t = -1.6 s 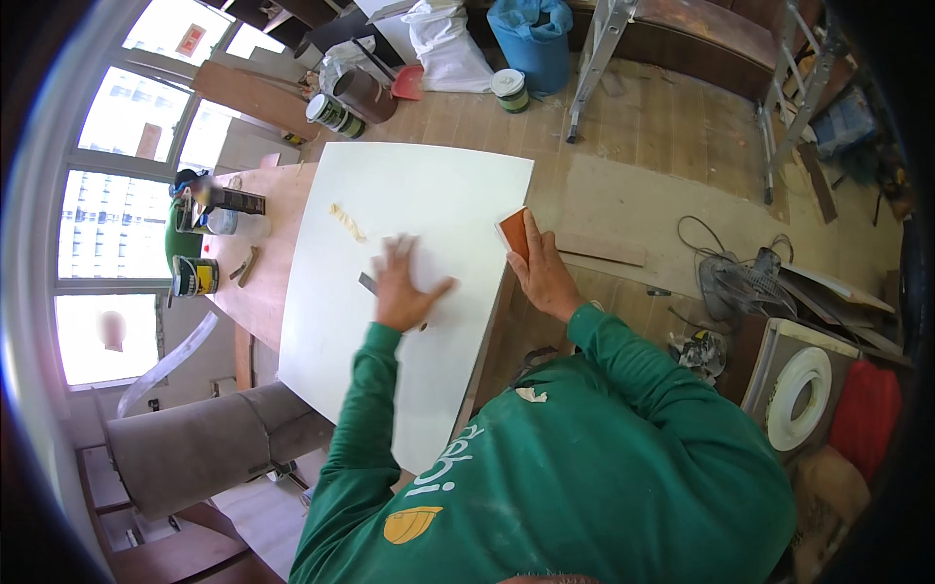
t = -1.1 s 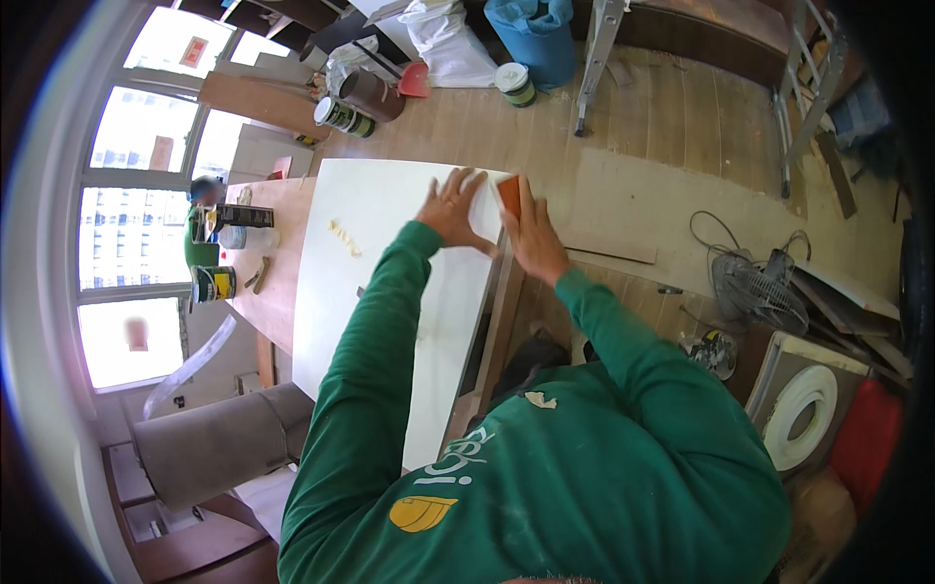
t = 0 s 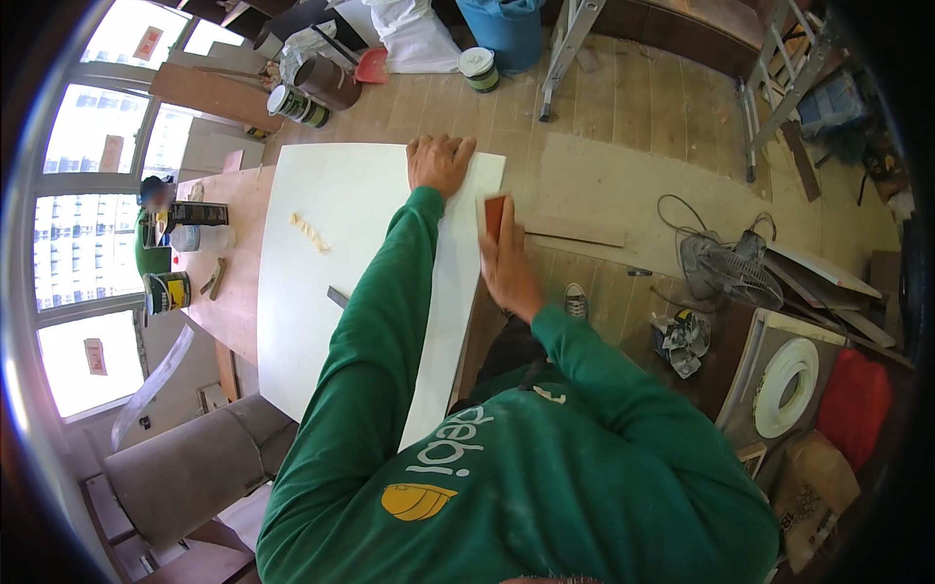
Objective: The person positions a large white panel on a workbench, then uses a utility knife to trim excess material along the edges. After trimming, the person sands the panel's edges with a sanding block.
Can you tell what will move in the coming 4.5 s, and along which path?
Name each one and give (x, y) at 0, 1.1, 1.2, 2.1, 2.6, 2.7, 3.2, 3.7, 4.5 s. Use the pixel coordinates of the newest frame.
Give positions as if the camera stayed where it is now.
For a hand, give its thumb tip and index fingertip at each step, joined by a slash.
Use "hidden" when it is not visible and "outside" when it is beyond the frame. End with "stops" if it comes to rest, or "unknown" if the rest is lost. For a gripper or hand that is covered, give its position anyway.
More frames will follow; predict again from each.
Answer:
orange sanding block: (494, 216) (485, 208) (479, 226) (491, 172) (511, 135) (499, 184) (475, 208) (473, 275) (485, 187)
left hand: (471, 142)/(464, 146) (470, 143)/(464, 147) (469, 144)/(463, 149) (471, 145)/(468, 150) (474, 144)/(470, 146) (475, 143)/(469, 144) (325, 310)/(303, 295) (363, 325)/(326, 302) unknown
right hand: (487, 220)/(515, 184) (480, 226)/(505, 185) (474, 247)/(497, 202) (488, 190)/(517, 153) (499, 157)/(531, 131) (490, 199)/(519, 163) (469, 228)/(487, 186) (460, 297)/(484, 253) (474, 217)/(492, 181)

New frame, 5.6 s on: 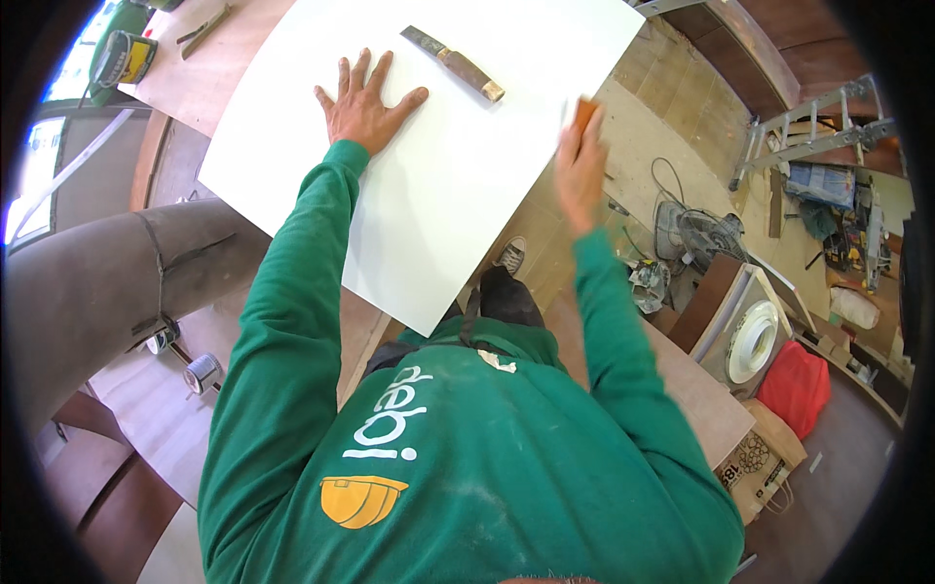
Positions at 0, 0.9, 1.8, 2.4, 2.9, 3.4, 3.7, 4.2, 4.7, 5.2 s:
orange sanding block: (581, 117) (627, 81) (579, 114) (586, 91) (595, 94) (572, 126) (492, 233) (520, 241) (519, 217) (512, 224)
left hand: (427, 98)/(387, 53) (441, 92)/(406, 44) (429, 96)/(401, 46) (424, 94)/(395, 45) (428, 91)/(401, 40) (427, 90)/(391, 42) (417, 93)/(384, 45) (446, 110)/(423, 53) (445, 116)/(421, 56) unknown
right hand: (565, 127)/(597, 113) (613, 91)/(638, 86) (562, 124)/(595, 111) (567, 105)/(593, 93) (581, 106)/(610, 95) (547, 149)/(578, 134) (476, 251)/(515, 219) (502, 251)/(535, 217) (503, 228)/(534, 195) (494, 239)/(534, 208)

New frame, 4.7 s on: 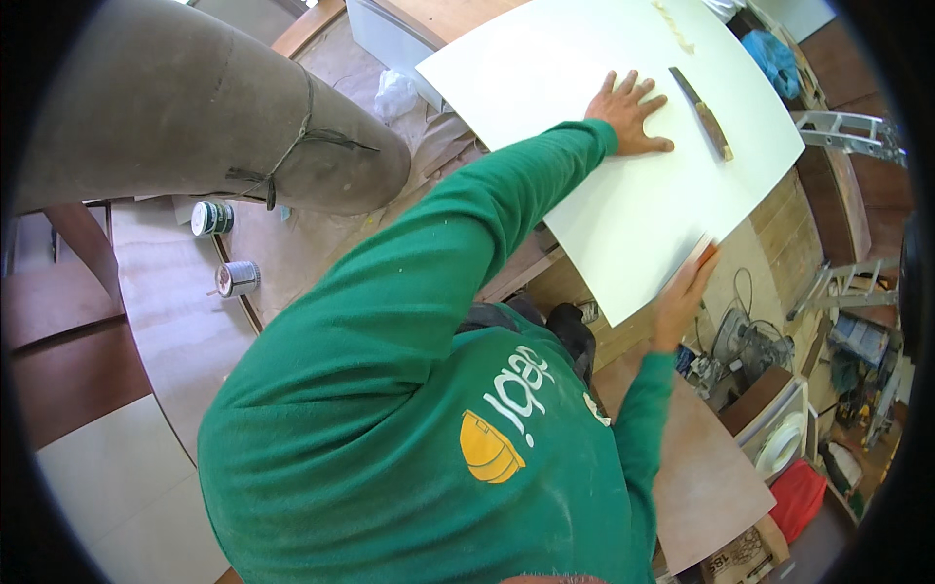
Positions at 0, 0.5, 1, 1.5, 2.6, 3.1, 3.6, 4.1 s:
orange sanding block: (703, 255) (699, 259) (693, 263) (625, 304) (663, 282) (655, 289) (686, 260) (713, 233)
right hand: (694, 258)/(714, 244) (688, 264)/(713, 253) (677, 270)/(699, 261) (611, 314)/(647, 296) (645, 289)/(678, 273) (639, 296)/(675, 283) (676, 266)/(703, 259) (705, 237)/(728, 228)

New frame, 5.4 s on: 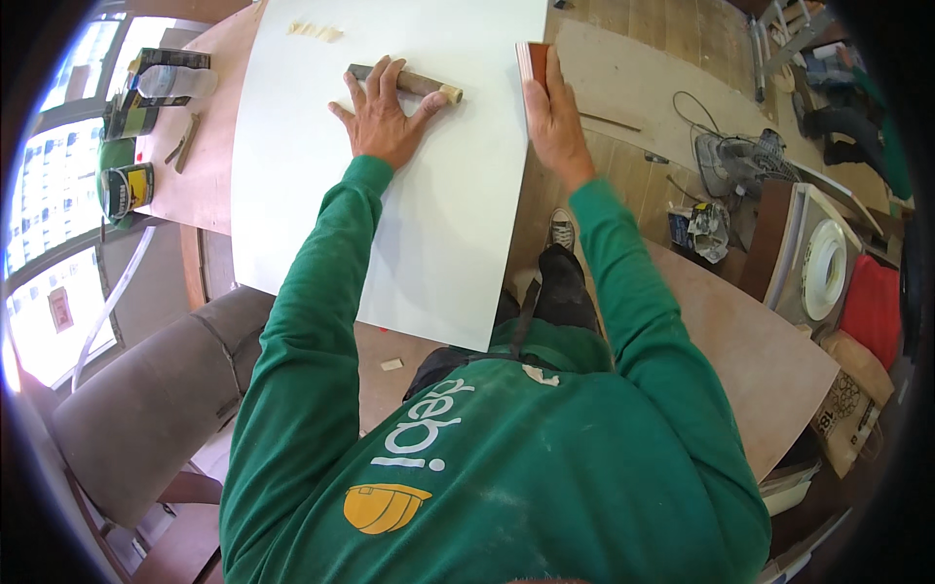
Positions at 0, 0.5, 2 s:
orange sanding block: (533, 66) (533, 35) (564, 200)
left hand: (447, 100)/(399, 59) (448, 99)/(399, 58) (426, 132)/(362, 109)
right hand: (530, 83)/(552, 57) (524, 53)/(536, 34) (544, 221)/(571, 156)

